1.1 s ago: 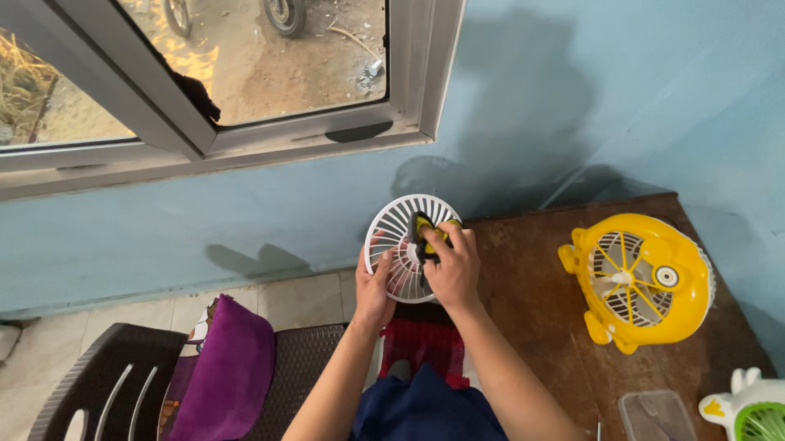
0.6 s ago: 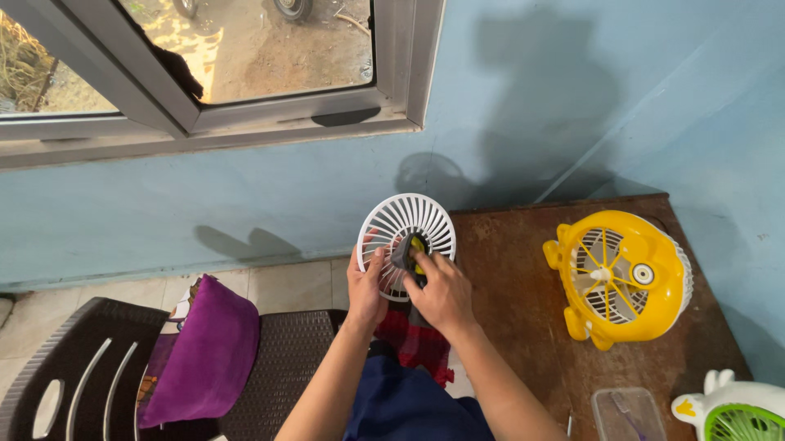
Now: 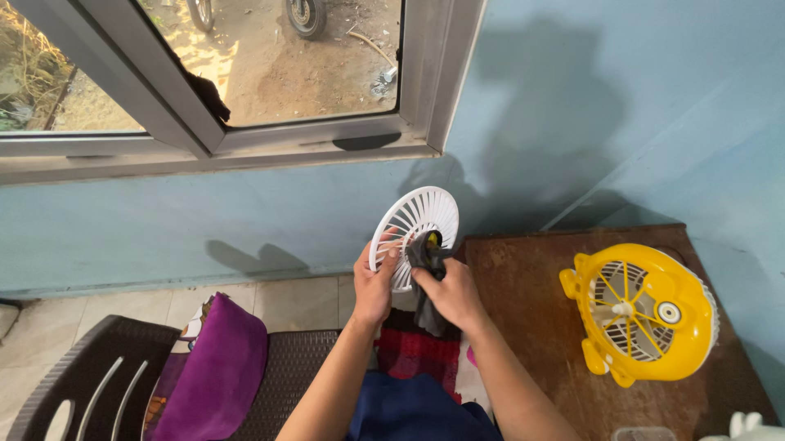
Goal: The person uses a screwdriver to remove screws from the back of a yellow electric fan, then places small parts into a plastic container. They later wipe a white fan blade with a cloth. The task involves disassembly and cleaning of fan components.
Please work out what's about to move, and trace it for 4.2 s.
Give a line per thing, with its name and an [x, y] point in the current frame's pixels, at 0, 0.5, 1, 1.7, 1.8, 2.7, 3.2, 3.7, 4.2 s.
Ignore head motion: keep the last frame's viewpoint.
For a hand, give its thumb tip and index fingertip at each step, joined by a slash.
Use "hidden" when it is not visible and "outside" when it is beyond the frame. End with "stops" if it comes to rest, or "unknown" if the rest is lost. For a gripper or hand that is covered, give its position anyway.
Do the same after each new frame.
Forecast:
white round fan grille: [413, 238] [409, 220] [406, 212] [406, 207] [405, 208] [412, 241] [436, 257] [425, 255] [419, 254]
dark grey and yellow cloth: [428, 272] [416, 252] [423, 269] [427, 265] [419, 255] [426, 279] [450, 313] [450, 308] [436, 283]
left hand: [395, 249]/[394, 230] [399, 232]/[399, 221] [401, 232]/[398, 220] [398, 230]/[396, 217] [396, 226]/[395, 218] [408, 259]/[400, 257] [418, 290]/[420, 267] [409, 280]/[410, 269] [413, 273]/[407, 264]
right hand: [419, 269]/[423, 261] [413, 264]/[421, 244] [425, 250]/[417, 238] [425, 249]/[417, 237] [413, 257]/[415, 236] [421, 287]/[420, 263] [447, 301]/[437, 288] [449, 291]/[439, 276] [437, 299]/[440, 275]

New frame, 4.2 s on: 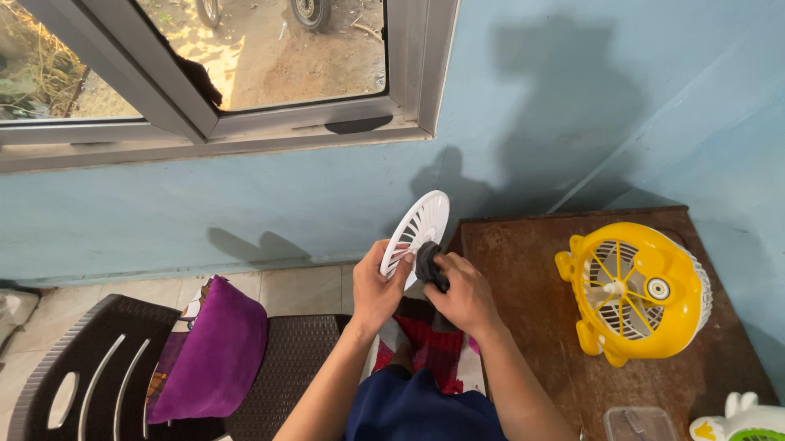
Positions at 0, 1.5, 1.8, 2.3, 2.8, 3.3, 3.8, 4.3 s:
white round fan grille: [415, 239] [421, 233] [429, 229] [411, 242] [418, 264] [414, 264] [418, 256] [420, 253]
dark grey and yellow cloth: [430, 268] [433, 266] [449, 279] [459, 257] [448, 261] [449, 292] [448, 283] [439, 279]
left hand: [408, 257]/[403, 249] [414, 260]/[416, 239] [417, 259]/[416, 241] [395, 249]/[396, 235] [406, 266]/[411, 257] [395, 274]/[404, 265] [396, 264]/[406, 258] [391, 261]/[405, 251]
right hand: [432, 284]/[434, 260] [429, 280]/[429, 260] [447, 266]/[430, 259] [453, 260]/[460, 241] [441, 275]/[448, 246] [456, 277]/[439, 270] [452, 276]/[442, 260] [434, 286]/[431, 276]

